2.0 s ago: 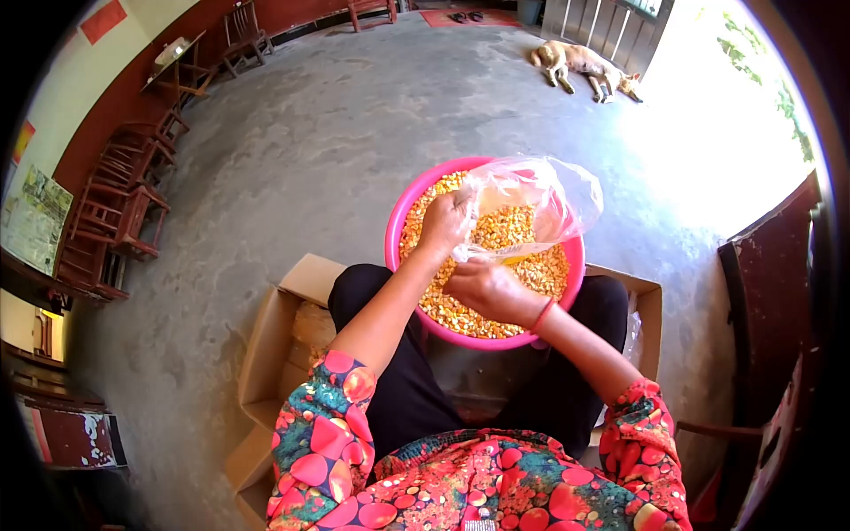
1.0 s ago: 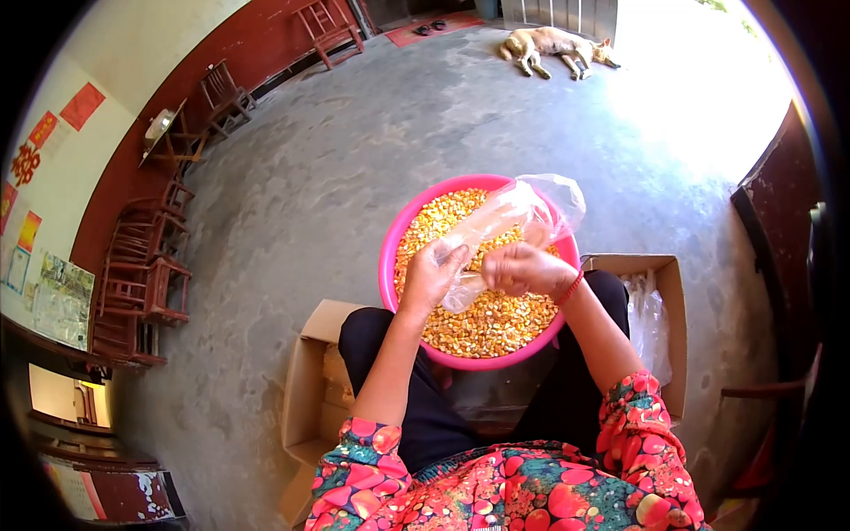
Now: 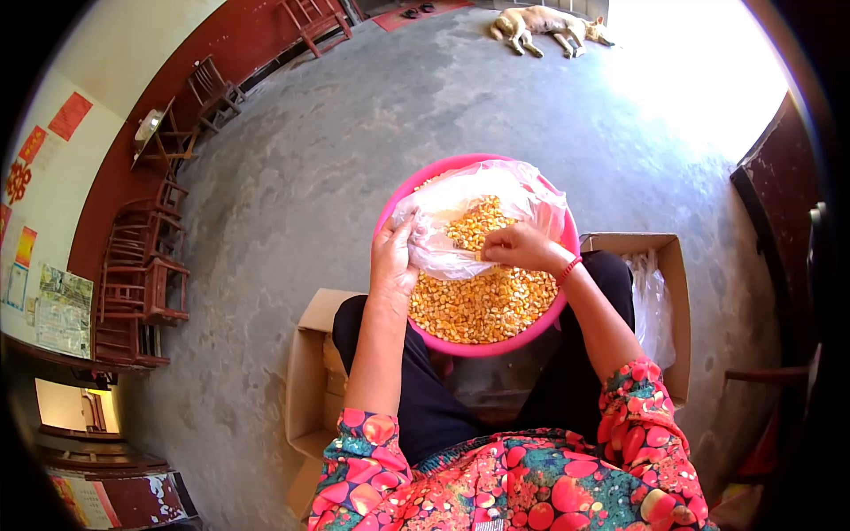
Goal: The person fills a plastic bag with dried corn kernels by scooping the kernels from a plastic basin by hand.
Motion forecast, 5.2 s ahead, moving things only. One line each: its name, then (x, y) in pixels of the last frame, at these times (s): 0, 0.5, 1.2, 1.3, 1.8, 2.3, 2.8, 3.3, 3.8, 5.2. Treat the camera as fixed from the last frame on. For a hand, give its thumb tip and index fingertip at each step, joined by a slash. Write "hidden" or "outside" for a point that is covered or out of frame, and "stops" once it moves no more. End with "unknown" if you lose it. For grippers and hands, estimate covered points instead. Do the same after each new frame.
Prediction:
left hand: (412, 213)/(414, 204) (429, 213)/(437, 222) (446, 227)/(448, 237) (442, 225)/(444, 235) (449, 228)/(452, 237) (449, 226)/(448, 236) (442, 225)/(443, 234) (443, 226)/(442, 234) (449, 248)/(416, 197) (436, 244)/(416, 205)
right hand: (489, 249)/(486, 253) (471, 314)/(464, 316) (461, 308)/(462, 300) (460, 299)/(462, 300) (475, 225)/(474, 228) (484, 228)/(475, 213) (490, 286)/(484, 283) (465, 331)/(457, 319) (459, 314)/(455, 317) (446, 317)/(443, 311)

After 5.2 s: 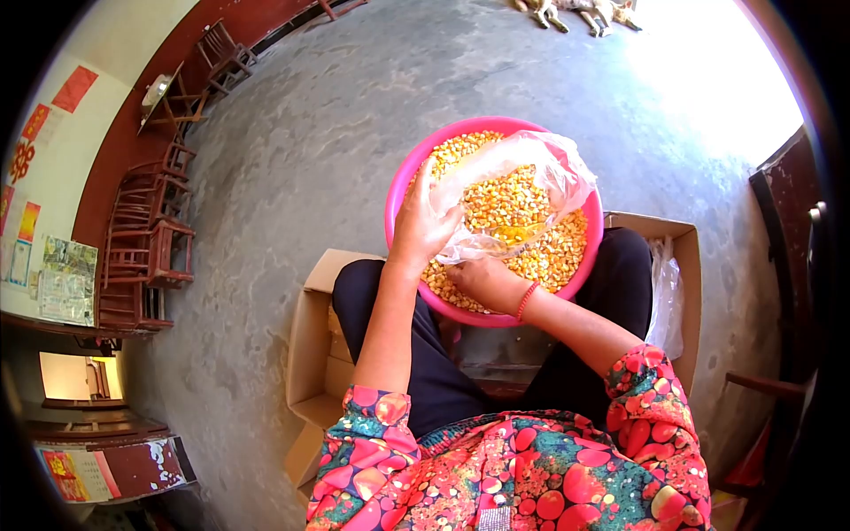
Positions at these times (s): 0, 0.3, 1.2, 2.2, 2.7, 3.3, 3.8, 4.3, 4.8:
left hand: (457, 205)/(438, 162) (466, 213)/(475, 196) (448, 233)/(460, 196) (451, 233)/(462, 198) (453, 239)/(464, 199) (461, 237)/(461, 197) (466, 240)/(462, 199) (462, 232)/(461, 193) (456, 232)/(459, 195)
right hand: (461, 284)/(458, 277) (466, 280)/(462, 276) (499, 215)/(489, 207) (480, 284)/(479, 287) (507, 217)/(498, 215) (498, 288)/(477, 282) (488, 288)/(483, 285) (489, 253)/(481, 260) (483, 223)/(472, 213)

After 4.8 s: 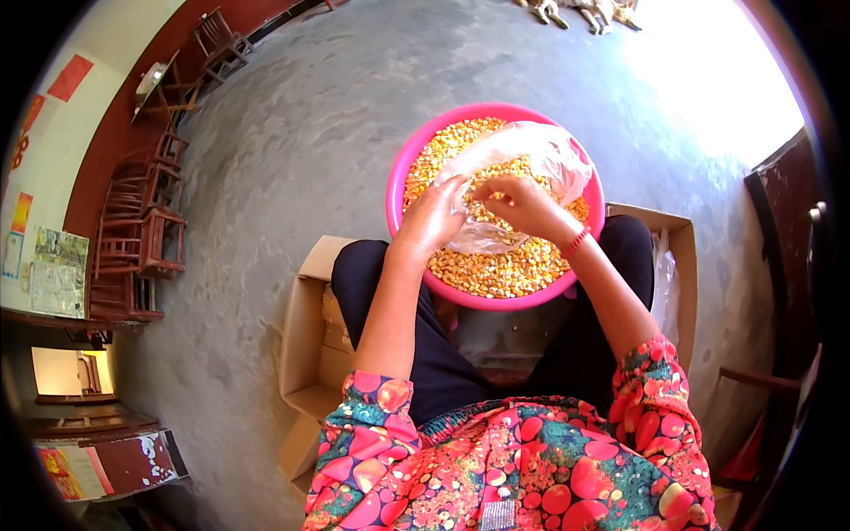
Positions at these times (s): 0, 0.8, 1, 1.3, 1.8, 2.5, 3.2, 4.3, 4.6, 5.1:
right hand: (489, 205)/(477, 195) (496, 264)/(489, 256) (492, 259)/(488, 259) (495, 233)/(489, 237) (487, 219)/(474, 210) (484, 273)/(474, 264) (491, 203)/(480, 199) (481, 275)/(473, 267) (481, 271)/(482, 271) (478, 205)/(471, 197)

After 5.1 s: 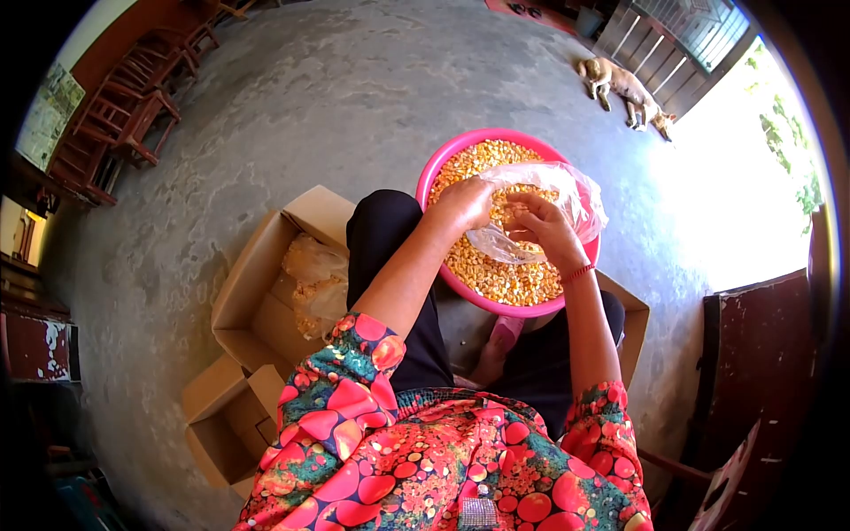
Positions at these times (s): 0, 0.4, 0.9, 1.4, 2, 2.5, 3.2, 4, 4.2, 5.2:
clear plastic bag: (538, 210) (537, 208) (538, 200) (539, 187) (540, 184) (542, 188) (544, 197) stops
left hand: (483, 219)/(493, 191) (494, 226)/(497, 186) (498, 205)/(505, 173) (488, 187)/(497, 147) (500, 200)/(488, 147) (503, 201)/(496, 144) (505, 205)/(519, 171) (502, 199)/(515, 174) stops
right hand: (516, 211)/(509, 203) (527, 201)/(521, 187) (539, 180)/(538, 176) (549, 165)/(556, 161) (540, 203)/(543, 193) (523, 249)/(520, 249) (489, 270)/(491, 261) (523, 235)/(514, 244) (555, 216)/(545, 213) (479, 265)/(487, 257)

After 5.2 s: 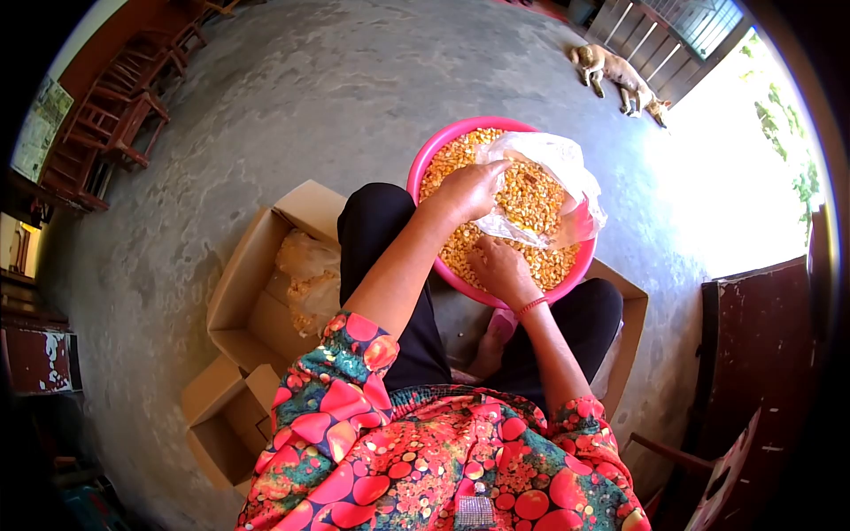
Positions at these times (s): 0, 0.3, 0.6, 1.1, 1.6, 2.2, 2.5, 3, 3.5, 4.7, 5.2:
left hand: (491, 191)/(509, 163) (491, 190)/(508, 164) (492, 190)/(507, 164) (492, 192)/(506, 169) (492, 193)/(507, 170) (491, 190)/(506, 170) (492, 192)/(506, 171) (491, 194)/(507, 174) stops
right hand: (474, 256)/(482, 249) (461, 247)/(463, 237) (486, 236)/(477, 244) (543, 221)/(536, 226) (556, 218)/(554, 202) (467, 260)/(463, 236) (465, 258)/(465, 244) (497, 252)/(485, 249) (540, 218)/(528, 205) (461, 251)/(464, 245) (491, 247)/(480, 241)

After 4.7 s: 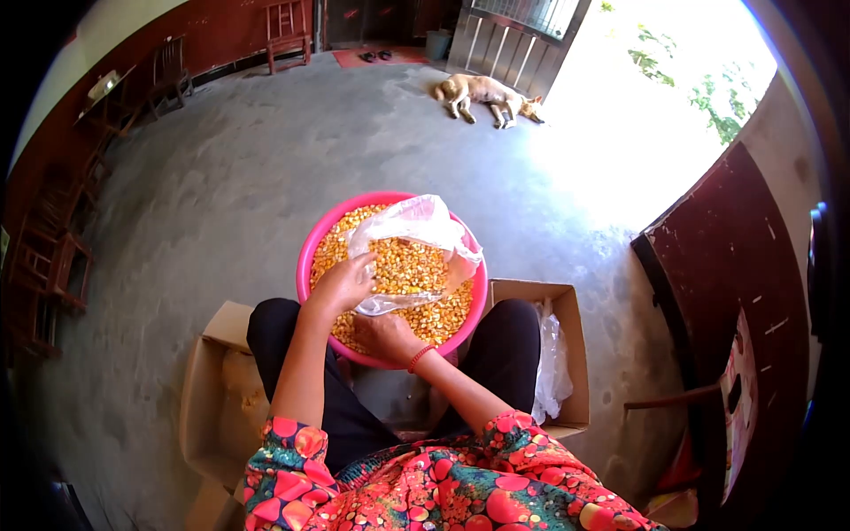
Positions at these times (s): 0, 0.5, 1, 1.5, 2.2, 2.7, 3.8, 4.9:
clear plastic bag: (413, 255) (414, 256) (413, 258) (410, 270) (412, 262) (408, 264) (395, 269) (407, 239)
left hand: (371, 281)/(375, 255) (373, 282)/(375, 256) (371, 282)/(377, 264) (357, 284)/(348, 249) (366, 283)/(358, 267) (352, 278)/(351, 269) (329, 244)/(322, 224) (332, 278)/(335, 256)
right hand: (361, 331)/(362, 324) (384, 318)/(375, 316) (388, 313)/(380, 314) (383, 320)/(376, 322) (396, 262)/(391, 247) (458, 276)/(470, 244) (451, 230)/(454, 190) (415, 185)/(407, 181)

